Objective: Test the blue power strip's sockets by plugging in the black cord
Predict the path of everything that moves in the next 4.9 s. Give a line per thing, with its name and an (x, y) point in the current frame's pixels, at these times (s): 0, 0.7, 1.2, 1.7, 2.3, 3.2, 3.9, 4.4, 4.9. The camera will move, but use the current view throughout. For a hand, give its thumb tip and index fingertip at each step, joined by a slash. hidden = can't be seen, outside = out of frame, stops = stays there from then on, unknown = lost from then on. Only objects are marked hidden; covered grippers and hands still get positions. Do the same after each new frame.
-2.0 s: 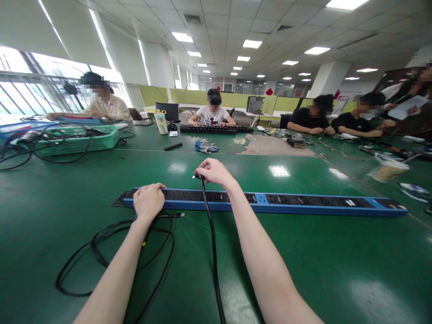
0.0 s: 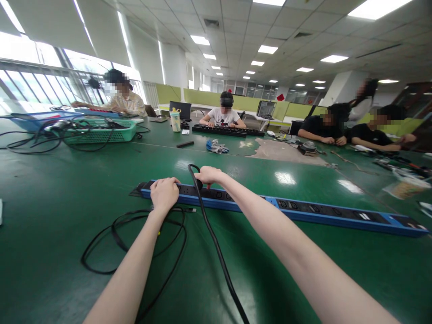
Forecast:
thick black power cord with plug: (212, 234) (206, 234) (206, 235) (203, 236) (203, 234) (199, 233) (225, 198) (286, 170) (244, 192)
left hand: (174, 184)/(180, 185) (174, 184)/(179, 184) (174, 184)/(180, 185) (174, 184)/(180, 185) (174, 184)/(180, 185) (174, 184)/(180, 184) (196, 188)/(203, 187) (412, 287)/outside (370, 270)/(348, 252)
right hand: (193, 176)/(201, 184) (194, 178)/(201, 184) (198, 177)/(201, 182) (194, 179)/(199, 181) (193, 179)/(198, 182) (196, 178)/(197, 181) (224, 114)/(225, 126) (258, 102)/(259, 112) (217, 162)/(221, 170)

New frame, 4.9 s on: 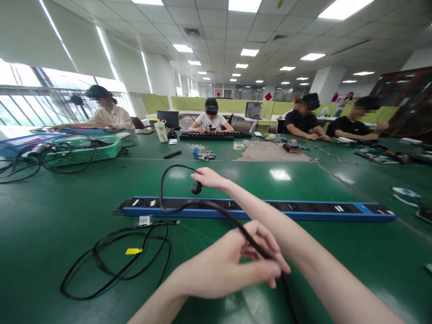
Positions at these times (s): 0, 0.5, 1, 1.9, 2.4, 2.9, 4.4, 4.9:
thick black power cord with plug: (209, 204) (146, 244) (149, 244) (149, 247) (150, 247) (152, 247) (160, 230) (219, 213)
left hand: (283, 271)/(279, 255) (178, 212)/(180, 200) (181, 211)/(185, 198) (181, 212)/(184, 199) (180, 216)/(187, 199) (180, 216)/(187, 199) (180, 219)/(186, 199) (216, 220)/(225, 215)
right hand: (193, 175)/(198, 181) (187, 187)/(191, 192) (177, 188)/(190, 193) (184, 184)/(192, 187) (183, 186)/(192, 189) (185, 187)/(192, 190) (214, 199)/(215, 195) (237, 201)/(231, 197)

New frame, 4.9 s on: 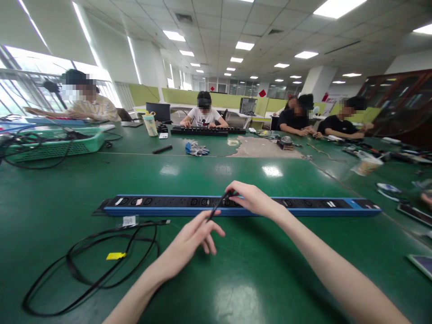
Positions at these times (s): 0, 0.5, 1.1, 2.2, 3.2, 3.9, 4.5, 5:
thick black power cord with plug: (213, 212) (249, 235) (221, 266) (223, 273) (222, 273) (223, 271) (237, 262) (254, 255)
left hand: (209, 220)/(219, 213) (253, 252)/(255, 248) (201, 202)/(203, 193) stops
right hand: (232, 199)/(226, 194) (237, 201)/(232, 205) (221, 193)/(225, 194) (214, 200)/(213, 196) (214, 200)/(214, 198) (215, 199)/(215, 196) (239, 181)/(241, 180) (278, 184)/(280, 184)

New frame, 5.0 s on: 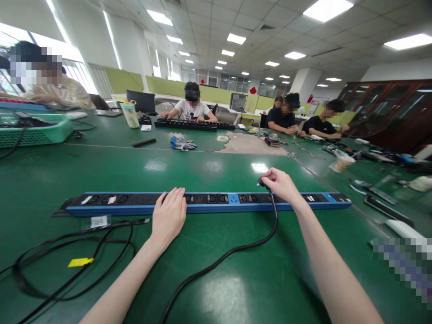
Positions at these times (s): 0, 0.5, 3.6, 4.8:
thick black power cord with plug: (236, 250) (236, 252) (261, 234) (260, 244)
left hand: (185, 202)/(187, 189) (185, 202)/(188, 188) outside (222, 200)/(225, 191)
right hand: (262, 180)/(264, 180) (238, 193)/(240, 193) (236, 195)/(236, 193) (237, 194)/(235, 191)

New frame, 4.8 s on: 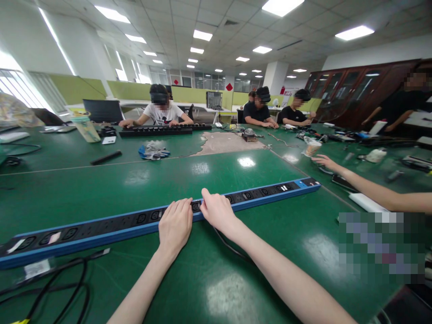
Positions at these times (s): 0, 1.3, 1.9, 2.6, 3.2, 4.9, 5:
thick black power cord with plug: (233, 249) (280, 245) (282, 248) (281, 252) (281, 254) (282, 250) (282, 250)
left hand: (192, 210)/(195, 199) (227, 212)/(230, 196) (227, 212)/(230, 196) (226, 211)/(223, 194) stops
right hand: (205, 201)/(205, 198) (242, 191)/(244, 191) (242, 192)/(242, 191) stops

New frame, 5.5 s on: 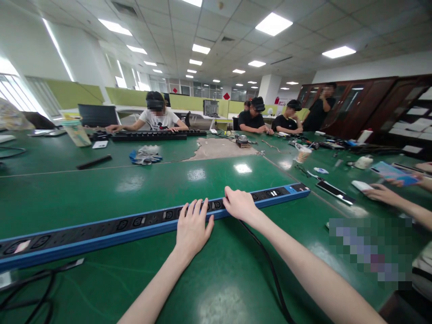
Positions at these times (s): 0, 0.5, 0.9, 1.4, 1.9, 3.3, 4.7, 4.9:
thick black power cord with plug: (267, 256) (286, 252) (289, 259) (266, 253) (239, 251) (242, 254) stops
right hand: (226, 198)/(228, 195) (250, 177)/(251, 175) (251, 192)/(248, 193) (253, 192)/(257, 189) (245, 187)/(251, 192) (242, 189)/(248, 193) stops

